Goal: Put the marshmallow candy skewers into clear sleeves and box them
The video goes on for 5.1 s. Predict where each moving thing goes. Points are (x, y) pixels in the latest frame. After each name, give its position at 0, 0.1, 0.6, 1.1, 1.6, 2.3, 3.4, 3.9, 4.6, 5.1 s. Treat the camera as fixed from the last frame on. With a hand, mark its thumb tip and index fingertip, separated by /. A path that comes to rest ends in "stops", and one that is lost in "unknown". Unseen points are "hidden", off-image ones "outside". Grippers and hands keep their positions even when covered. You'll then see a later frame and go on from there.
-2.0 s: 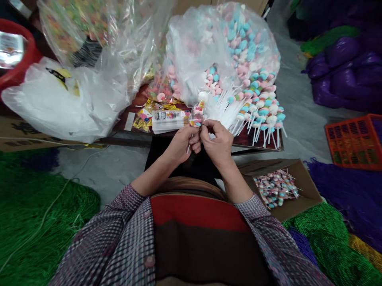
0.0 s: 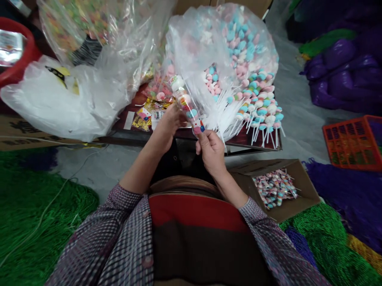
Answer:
marshmallow candy skewer in clear sleeve: (187, 106) (186, 104) (186, 107) (217, 130) (216, 126) (152, 101) (150, 102) (159, 98) (175, 99) (183, 97)
gold twist tie: hidden hidden hidden hidden hidden hidden (176, 101) (172, 102) (170, 112) (177, 116)
left hand: (184, 107)/(187, 114) (196, 108)/(196, 109) (203, 118)/(205, 120) (221, 150)/(209, 161) (204, 138)/(203, 149) (153, 108)/(156, 120) (152, 108)/(156, 119) (164, 112)/(164, 116) (169, 110)/(171, 121) (175, 112)/(175, 126)
right hand: (199, 132)/(198, 140) (197, 133)/(196, 140) (196, 134)/(194, 144) (218, 130)/(205, 121) (206, 125)/(206, 118) (174, 108)/(174, 108) (181, 104)/(180, 107) (178, 105)/(175, 107) (168, 109)/(175, 120) (173, 112)/(175, 121)

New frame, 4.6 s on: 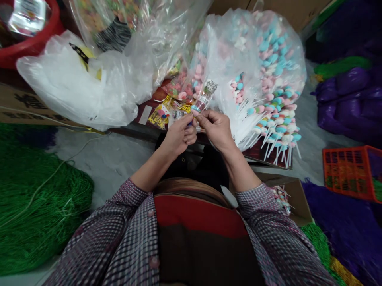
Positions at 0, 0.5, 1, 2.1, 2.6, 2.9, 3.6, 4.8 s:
marshmallow candy skewer in clear sleeve: (202, 102) (212, 102) (207, 99) (185, 107) (205, 141) (197, 116) (216, 129) (235, 143)
gold twist tie: (193, 114) (201, 120) (196, 115) (199, 126) (210, 123) (205, 129) hidden hidden
left hand: (192, 111)/(193, 123) (199, 115)/(199, 130) (197, 113)/(195, 121) (161, 84)/(201, 112) (208, 139)/(209, 140) (201, 109)/(210, 125) (224, 139)/(213, 139) (229, 155)/(223, 142)
right hand: (193, 111)/(196, 123) (199, 115)/(196, 124) (196, 113)/(194, 118) (198, 129)/(195, 129) (214, 120)/(210, 124) (207, 132)/(204, 133) (228, 125)/(222, 117) (249, 139)/(234, 122)

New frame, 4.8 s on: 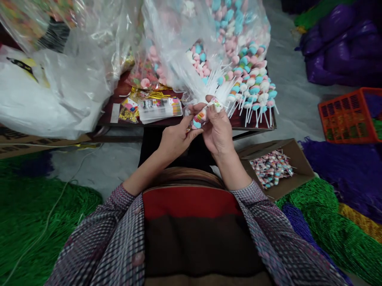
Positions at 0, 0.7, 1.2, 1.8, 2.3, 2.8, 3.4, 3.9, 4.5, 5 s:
marshmallow candy skewer in clear sleeve: (204, 116) (271, 137) hidden hidden hidden hidden hidden hidden hidden hidden
clear printed candy sleeve: hidden hidden hidden hidden hidden (161, 108) (181, 101) (184, 111) (183, 108) (174, 101)
left hand: (203, 130)/(195, 120) (205, 131)/(205, 119) (203, 130)/(204, 126) (177, 115)/(179, 115) (162, 100)/(160, 103) (159, 95)/(159, 97) (175, 94)/(177, 98) (183, 106)/(175, 117) (187, 110)/(181, 118) (176, 99)/(176, 113)
right hand: (209, 106)/(197, 96) (276, 131)/(267, 132) unknown

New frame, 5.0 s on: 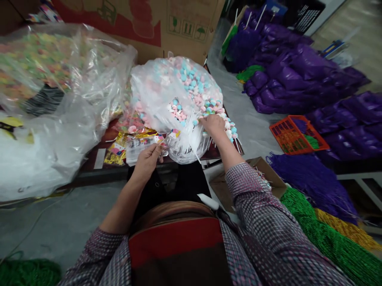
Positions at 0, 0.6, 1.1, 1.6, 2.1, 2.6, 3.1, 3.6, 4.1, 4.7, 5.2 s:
marshmallow candy skewer: hidden (214, 121) (194, 139) (191, 150) (190, 150) (193, 150) (187, 158) (184, 155) (175, 152) (169, 150) (165, 150)
clear printed candy sleeve: (161, 145) (152, 144) (160, 147) (166, 151) (167, 149) (168, 149) (168, 155) (163, 152) (153, 138) (154, 137) (156, 140)
left hand: (163, 144)/(163, 153) (152, 145)/(155, 146) (158, 148)/(163, 149) (160, 150)/(163, 152) (159, 148)/(160, 152) (160, 149)/(163, 152) (160, 150)/(162, 154) (150, 141)/(166, 142) (160, 137)/(168, 141) (170, 146)/(172, 141) (173, 142)/(172, 154)
right hand: (203, 118)/(207, 119) (214, 115)/(211, 120) (209, 141)/(207, 143) (208, 146)/(208, 147) (206, 151)/(205, 151) (208, 150)/(208, 151) (202, 156)/(200, 156) (196, 161)/(193, 160) (187, 162)/(184, 162) (181, 161)/(177, 167) (175, 163)/(169, 167)

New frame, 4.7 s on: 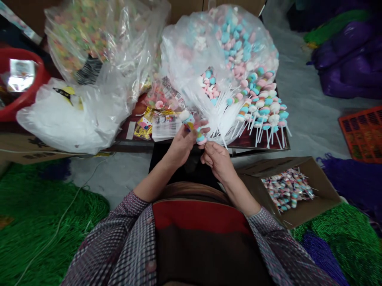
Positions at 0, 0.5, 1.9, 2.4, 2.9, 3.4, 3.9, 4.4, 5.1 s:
marshmallow candy skewer: (193, 129) (189, 128) (190, 121) (184, 123) (179, 120) (220, 131) (199, 120) (146, 115) (149, 116)
clear printed candy sleeve: (179, 111) (180, 116) (187, 117) (182, 121) (177, 116) (221, 130) (200, 118) (144, 112) (148, 114)
left hand: (195, 124)/(198, 119) (200, 120)/(196, 134) (201, 138)/(197, 146) (181, 122)/(191, 125) (193, 130)/(196, 134) (215, 150)/(210, 159) (192, 135)/(188, 143) (152, 120)/(155, 129) (155, 120)/(157, 129)
right hand: (206, 143)/(200, 149) (198, 144)/(191, 147) (203, 143)/(199, 131) (199, 146)/(192, 135) (197, 145)/(197, 152) (204, 140)/(205, 130) (187, 125)/(191, 118) (176, 107)/(175, 110) (181, 109)/(179, 109)

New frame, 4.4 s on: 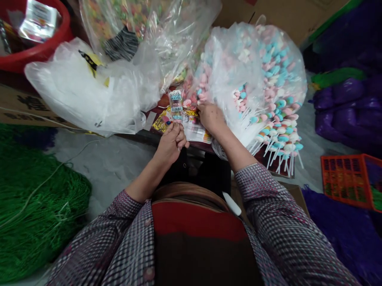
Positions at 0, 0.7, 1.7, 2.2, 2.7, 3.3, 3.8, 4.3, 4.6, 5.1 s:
marshmallow candy skewer: (177, 110) (178, 112) (193, 108) (201, 111) (215, 121) (213, 112) (213, 115) (201, 119) (208, 133) (242, 185)
clear printed candy sleeve: (176, 107) (177, 109) (193, 106) (202, 108) (216, 119) (215, 110) (213, 112) (201, 117) (208, 133) (244, 188)
gold twist tie: hidden hidden (200, 120) (197, 126) (205, 138) (204, 126) (209, 131) (204, 142) (212, 139) hidden
left hand: (181, 117)/(181, 127) (182, 118)/(182, 127) (192, 121)/(192, 126) (195, 118)/(195, 129) (200, 133)/(200, 144) (204, 120)/(200, 132) (209, 118)/(214, 114) (188, 97)/(211, 125) (214, 122)/(212, 146) (228, 177)/(240, 180)
right hand: (200, 109)/(196, 111) (204, 112)/(200, 111) (206, 122)/(201, 122) (200, 128)/(198, 131) (205, 137)/(203, 135) (206, 126)/(203, 129) (210, 132)/(208, 138) (211, 139)/(207, 144) (214, 134)/(211, 142) (237, 153)/(230, 157)

